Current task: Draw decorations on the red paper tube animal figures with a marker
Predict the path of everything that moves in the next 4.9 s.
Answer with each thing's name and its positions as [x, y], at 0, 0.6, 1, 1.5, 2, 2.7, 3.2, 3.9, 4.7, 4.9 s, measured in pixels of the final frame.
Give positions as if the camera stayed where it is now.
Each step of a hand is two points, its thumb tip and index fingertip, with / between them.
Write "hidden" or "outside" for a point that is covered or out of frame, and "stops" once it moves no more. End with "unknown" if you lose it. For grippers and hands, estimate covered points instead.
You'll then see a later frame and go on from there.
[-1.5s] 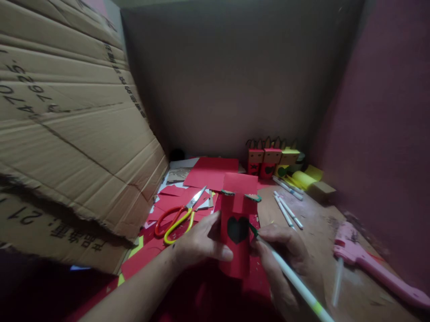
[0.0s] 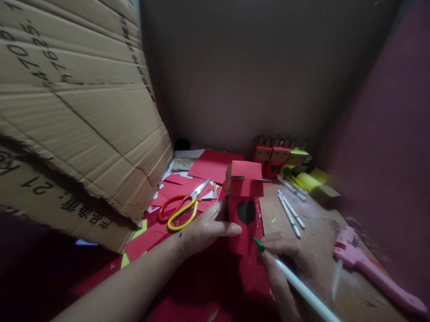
white marker with a green tip: [296, 283] [295, 286] [296, 285] [297, 284] [298, 284] [298, 283] [293, 284] [296, 287] [290, 288] [289, 289]
right hand: [267, 252]/[265, 254] [263, 254]/[265, 260] [265, 252]/[266, 257] [265, 248]/[266, 254] [267, 250]/[268, 255] [265, 247]/[267, 251] [261, 250]/[262, 253] [263, 250]/[264, 258] [259, 254]/[259, 260] [259, 254]/[259, 264]

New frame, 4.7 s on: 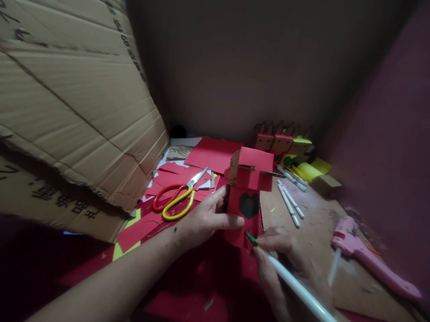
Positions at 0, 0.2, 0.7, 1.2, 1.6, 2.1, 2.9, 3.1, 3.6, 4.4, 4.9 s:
white marker with a green tip: [291, 281] [290, 282] [296, 282] [296, 282] [296, 285] [307, 284] [307, 282] [310, 284] [318, 279] [312, 284] [314, 283]
right hand: [258, 245]/[258, 251] [259, 245]/[258, 255] [262, 246]/[263, 255] [262, 247]/[263, 255] [259, 247]/[262, 260] [267, 246]/[268, 258] [267, 241]/[270, 253] [269, 243]/[270, 255] [270, 235]/[270, 246] [269, 239]/[270, 249] [271, 239]/[270, 248]

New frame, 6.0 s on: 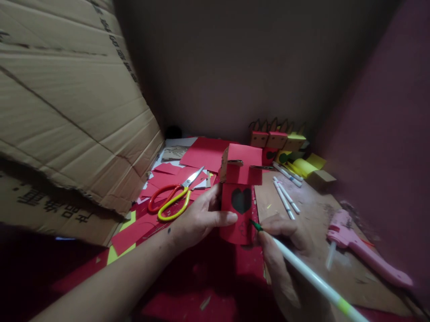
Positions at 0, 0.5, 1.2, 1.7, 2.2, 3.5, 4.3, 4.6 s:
white marker with a green tip: [309, 274] [307, 278] [314, 274] [313, 275] [314, 277] [308, 276] [313, 274] [318, 273]
right hand: [262, 231]/[261, 239] [263, 236]/[263, 244] [265, 230]/[264, 238] [265, 231]/[265, 242] [267, 234]/[266, 245] [261, 233]/[261, 242] [264, 234]/[264, 241] [271, 233]/[268, 240]

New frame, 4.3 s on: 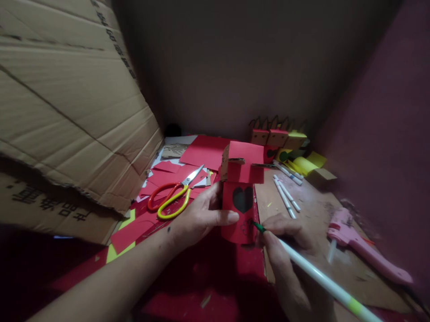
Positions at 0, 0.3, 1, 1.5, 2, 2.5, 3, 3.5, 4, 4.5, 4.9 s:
white marker with a green tip: [315, 273] [321, 271] [320, 273] [320, 273] [320, 275] [320, 276] [317, 279] [325, 275] [321, 275] stops
right hand: [265, 232]/[265, 239] [272, 231]/[270, 239] [268, 231]/[265, 240] [268, 230]/[267, 242] [268, 231]/[269, 244] [266, 233]/[268, 247] [266, 234]/[269, 250] [270, 232]/[269, 244] [267, 231]/[267, 244] stops

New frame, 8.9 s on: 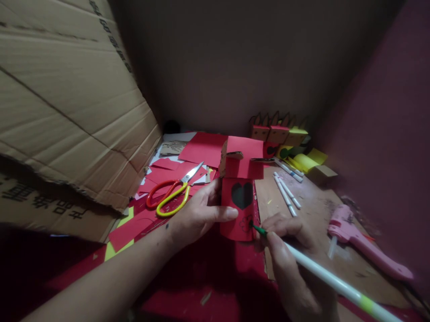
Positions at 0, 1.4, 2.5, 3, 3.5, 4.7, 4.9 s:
white marker with a green tip: [327, 275] [327, 275] [328, 276] [326, 277] [318, 277] [317, 272] [317, 272]
right hand: [271, 232]/[269, 246] [270, 231]/[268, 245] [271, 233]/[268, 242] [267, 235]/[268, 240] [262, 233]/[264, 243] [265, 229]/[266, 234] [265, 229]/[266, 234]

